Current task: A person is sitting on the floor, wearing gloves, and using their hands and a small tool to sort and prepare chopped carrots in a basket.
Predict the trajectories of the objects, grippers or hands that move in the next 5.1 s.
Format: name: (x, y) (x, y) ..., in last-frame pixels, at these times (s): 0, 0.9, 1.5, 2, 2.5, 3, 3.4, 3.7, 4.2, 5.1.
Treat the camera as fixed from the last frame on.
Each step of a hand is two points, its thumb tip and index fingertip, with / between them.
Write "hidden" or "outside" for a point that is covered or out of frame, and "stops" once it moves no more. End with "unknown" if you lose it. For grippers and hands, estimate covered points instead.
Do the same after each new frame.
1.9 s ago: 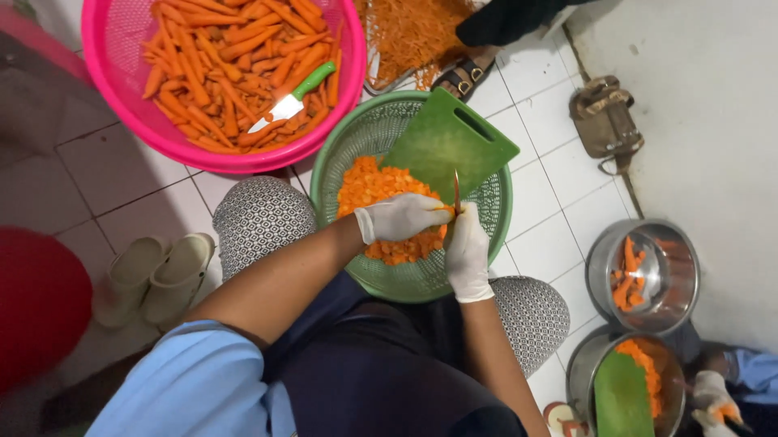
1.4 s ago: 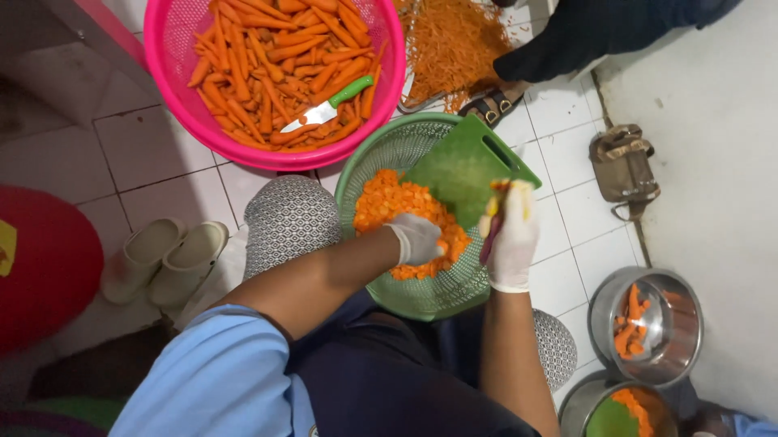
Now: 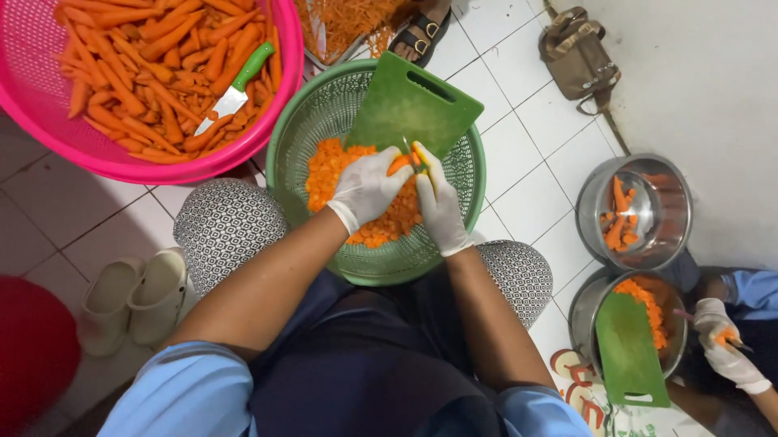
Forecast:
small paring knife: (413, 160) (406, 159) (406, 157) (412, 180) (399, 156) (402, 164) (413, 156) (402, 162) (408, 154) (398, 164)
carrot piece: (397, 165) (394, 164) (395, 165) (405, 183) (397, 172) (393, 170) (407, 184) (392, 170) (403, 178) (392, 174)
left hand: (418, 172)/(404, 164) (400, 177)/(395, 167) (407, 170)/(397, 168) (417, 191)/(410, 186) (408, 177)/(402, 174) (401, 173)/(399, 169) (410, 189)/(406, 183) (399, 171)/(399, 169) (410, 187)/(406, 175) (398, 180)/(392, 172)
right hand: (421, 175)/(415, 145) (417, 175)/(412, 146) (418, 176)/(412, 144) (422, 169)/(415, 168) (408, 175)/(408, 156) (409, 178)/(412, 143) (410, 170)/(414, 171) (409, 179)/(412, 142) (411, 169)/(416, 170) (402, 178)/(405, 160)

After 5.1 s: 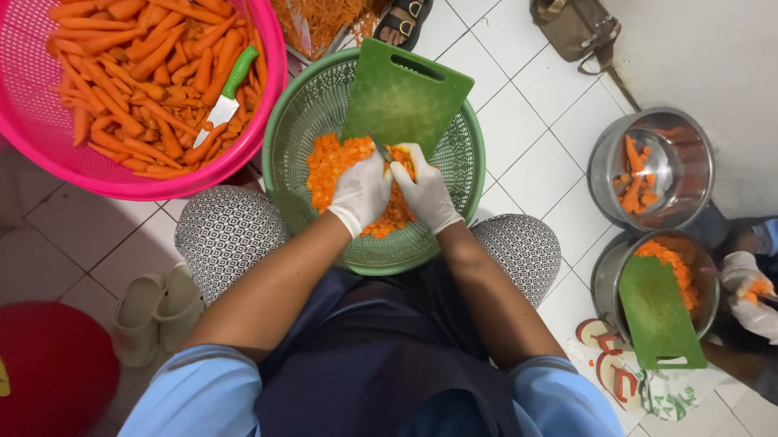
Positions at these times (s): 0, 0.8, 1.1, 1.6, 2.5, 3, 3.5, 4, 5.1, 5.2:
right hand: (392, 169)/(394, 151) (390, 172)/(393, 152) (389, 169)/(394, 167) (390, 169)/(394, 138) (399, 158)/(401, 156) (396, 159)/(400, 159) (390, 171)/(393, 134) (395, 163)/(398, 159) (389, 168)/(394, 149) (390, 166)/(398, 160)

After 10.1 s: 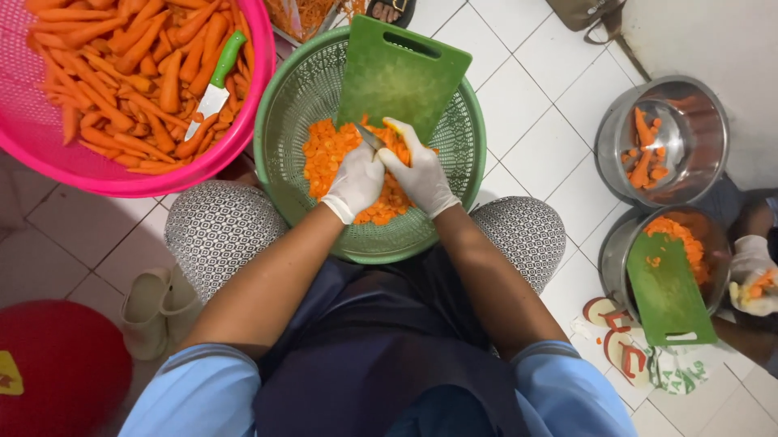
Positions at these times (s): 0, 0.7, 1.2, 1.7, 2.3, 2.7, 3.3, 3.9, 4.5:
left hand: (381, 155)/(384, 155) (379, 152)/(384, 152) (381, 155)/(380, 156) (395, 168)/(393, 163) (395, 166)/(393, 162) (386, 159)/(382, 159) (387, 163)/(385, 161) stops
right hand: (382, 158)/(386, 122) (381, 156)/(387, 121) (383, 156)/(388, 127) (384, 147)/(397, 151) (386, 147)/(396, 153) (380, 154)/(386, 138) (380, 157)/(387, 143) stops

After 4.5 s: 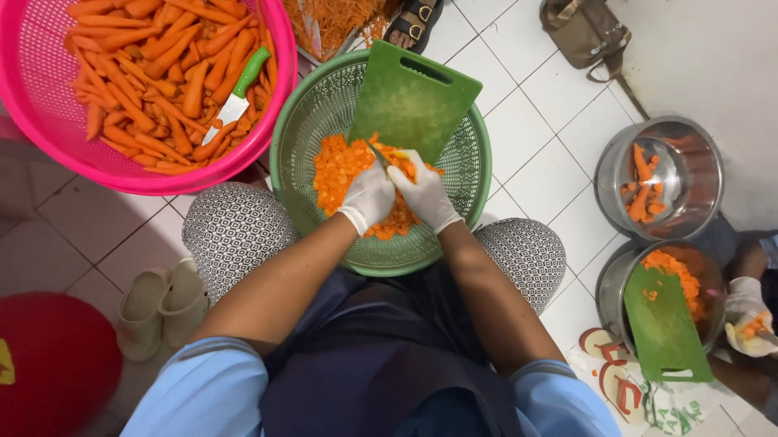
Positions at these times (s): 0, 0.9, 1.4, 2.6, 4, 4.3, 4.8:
small paring knife: (381, 159) (386, 156) (392, 156) (381, 160) (396, 157) (387, 156) (391, 153)
carrot piece: (383, 170) (390, 172) (397, 176) (385, 170) (402, 180) (390, 166) (397, 174)
right hand: (391, 176)/(397, 161) (391, 168)/(401, 167) (395, 156)/(404, 168) (390, 172)/(394, 147) (400, 158)/(404, 170) (395, 169)/(396, 138) (397, 167)/(402, 167)

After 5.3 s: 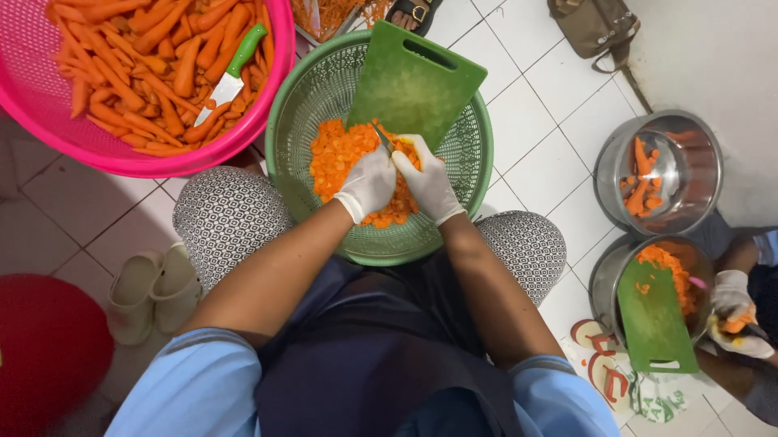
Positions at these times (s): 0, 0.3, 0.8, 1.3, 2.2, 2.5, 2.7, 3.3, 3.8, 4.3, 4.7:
carrot piece: (388, 155) (395, 163) (396, 164) (386, 158) (398, 170) (386, 152) (393, 155) (393, 154) (384, 154) (387, 158) (376, 156)
left hand: (395, 164)/(395, 160) (401, 170)/(396, 167) (404, 171)/(401, 162) (399, 170)/(395, 165) (404, 174)/(399, 176) (387, 152)/(391, 155) (396, 160)/(396, 154) (397, 161)/(393, 164) (389, 155)/(388, 159) (393, 162)/(392, 162) (380, 162)/(374, 157)

